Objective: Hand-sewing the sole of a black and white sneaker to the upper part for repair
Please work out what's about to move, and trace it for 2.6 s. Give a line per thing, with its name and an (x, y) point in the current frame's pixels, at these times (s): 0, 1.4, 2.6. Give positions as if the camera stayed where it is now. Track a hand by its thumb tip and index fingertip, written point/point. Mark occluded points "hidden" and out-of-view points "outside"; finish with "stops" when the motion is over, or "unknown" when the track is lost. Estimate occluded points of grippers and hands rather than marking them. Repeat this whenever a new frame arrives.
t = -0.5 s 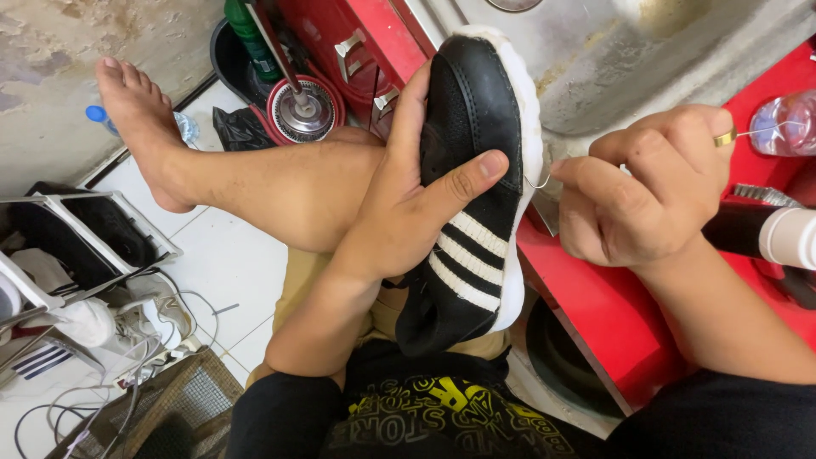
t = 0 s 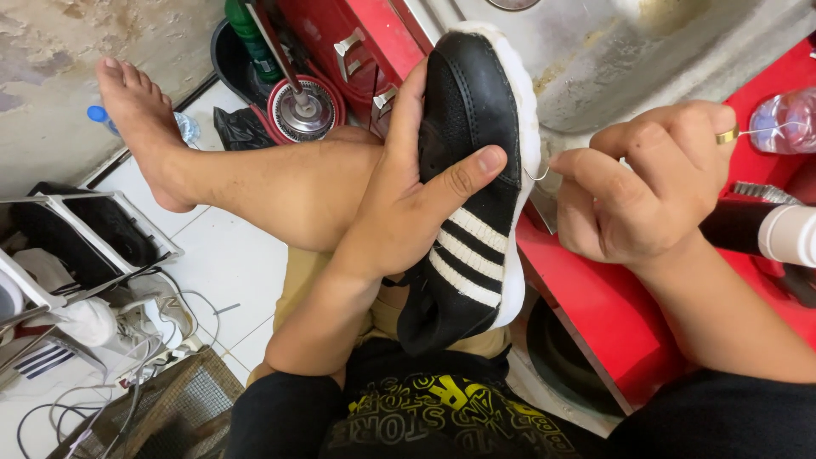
threaded sewing awl with brass end: (724, 136) (544, 154) (545, 155)
right hand: (602, 155)/(562, 155) (584, 138)/(563, 146) (583, 137)/(568, 142)

